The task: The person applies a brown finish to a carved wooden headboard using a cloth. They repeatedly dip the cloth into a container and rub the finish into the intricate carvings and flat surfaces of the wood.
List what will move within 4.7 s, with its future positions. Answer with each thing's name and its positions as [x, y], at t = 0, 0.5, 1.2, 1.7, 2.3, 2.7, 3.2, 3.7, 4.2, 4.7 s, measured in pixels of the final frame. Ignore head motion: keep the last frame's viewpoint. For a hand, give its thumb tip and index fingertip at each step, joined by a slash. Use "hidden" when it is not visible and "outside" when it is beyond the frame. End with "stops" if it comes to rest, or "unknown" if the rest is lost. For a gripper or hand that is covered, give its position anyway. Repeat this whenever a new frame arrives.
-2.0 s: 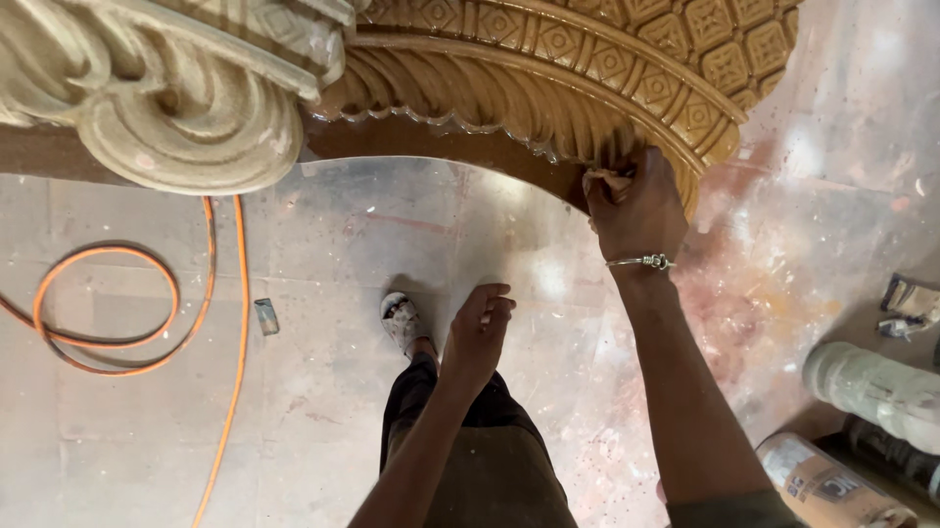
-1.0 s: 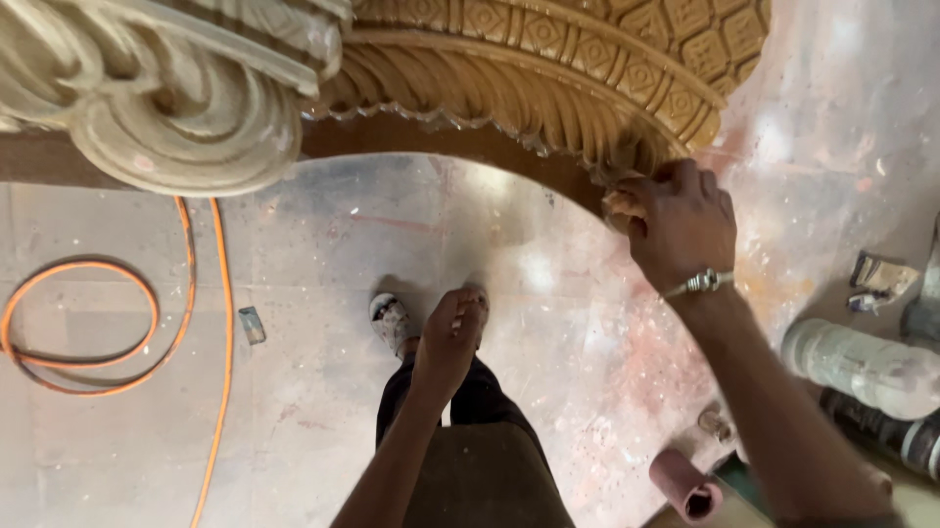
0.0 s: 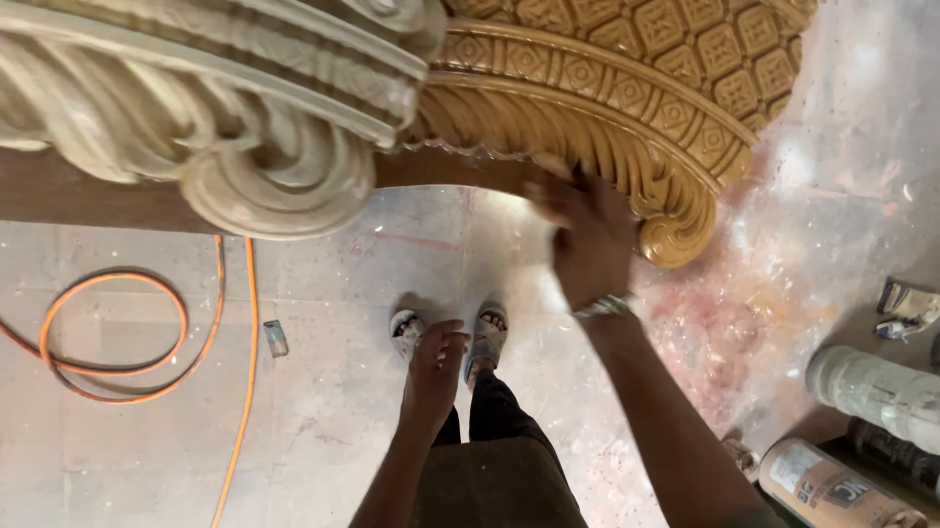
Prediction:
orange-brown stained cloth: [548, 189] [518, 205] [482, 223] [500, 219] [642, 301] [566, 297] [551, 200] [570, 203] [645, 230] [539, 228]
left hand: [457, 336]/[459, 321] [449, 327]/[451, 317] [434, 348]/[435, 336] [440, 352]/[441, 339] [494, 344]/[495, 333] [499, 350]/[502, 338] [479, 344]/[483, 332] [460, 336]/[461, 323] [477, 329]/[480, 317] [466, 336]/[467, 323]
right hand: [574, 219]/[550, 179] [401, 224]/[386, 195] [496, 229]/[507, 218] [509, 208]/[517, 213] [656, 299]/[673, 299] [577, 308]/[601, 291] [579, 229]/[579, 208] [603, 221]/[595, 193] [640, 243]/[666, 209] [571, 240]/[568, 217]

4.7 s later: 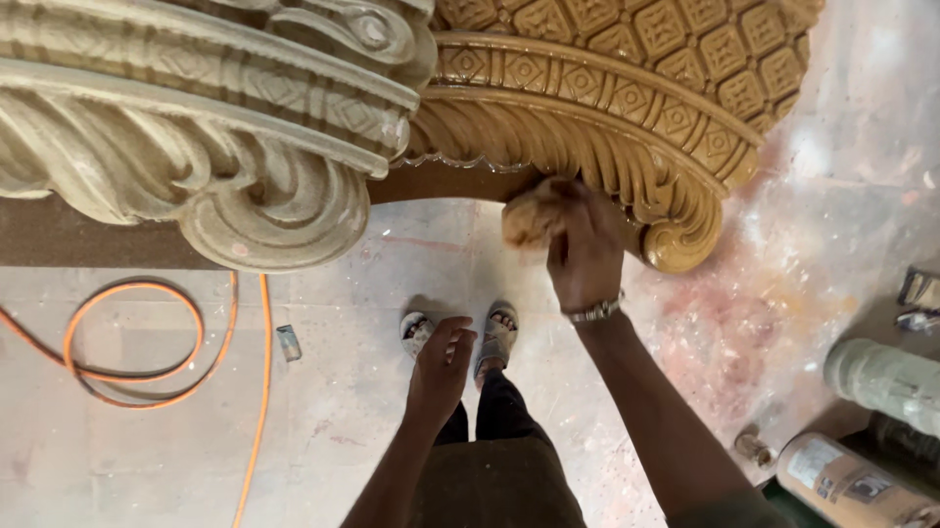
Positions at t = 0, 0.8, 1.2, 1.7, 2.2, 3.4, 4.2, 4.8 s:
orange-brown stained cloth: [533, 220] [586, 230] [518, 201] [503, 201] [441, 223] hidden [355, 241] [455, 195]
left hand: [467, 335]/[467, 322] [455, 341]/[455, 327] [450, 349]/[450, 334] [442, 353]/[441, 339] [446, 351]/[446, 337] [446, 352]/[448, 334] [434, 366]/[436, 351] [435, 365]/[434, 349]
right hand: [568, 229]/[563, 206] [604, 262]/[608, 206] [549, 202]/[531, 174] [532, 209]/[509, 175] [462, 195]/[444, 186] [418, 170]/[418, 129] [354, 220]/[367, 184] [387, 108]/[421, 60]

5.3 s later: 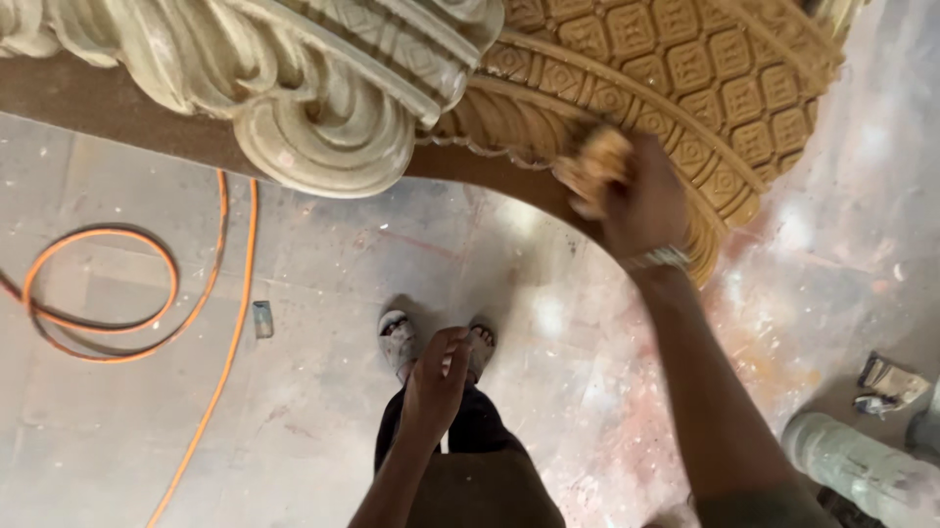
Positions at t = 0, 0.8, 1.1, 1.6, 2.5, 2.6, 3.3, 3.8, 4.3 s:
orange-brown stained cloth: [595, 166] [681, 141] [749, 187] [678, 232] [830, 364] [877, 355] outside outside outside
left hand: [464, 342]/[464, 327] [522, 335]/[520, 323] [535, 338]/[532, 327] [562, 334]/[555, 322] [604, 363]/[591, 347] [652, 335]/[631, 323] [601, 85]/[600, 96] [605, 66]/[603, 77] [591, 65]/[579, 79]
right hand: [617, 179]/[624, 140] [676, 155]/[703, 117] [741, 199]/[776, 160] [681, 256]/[711, 213] [894, 364]/[827, 326] outside/[870, 313] outside outside outside

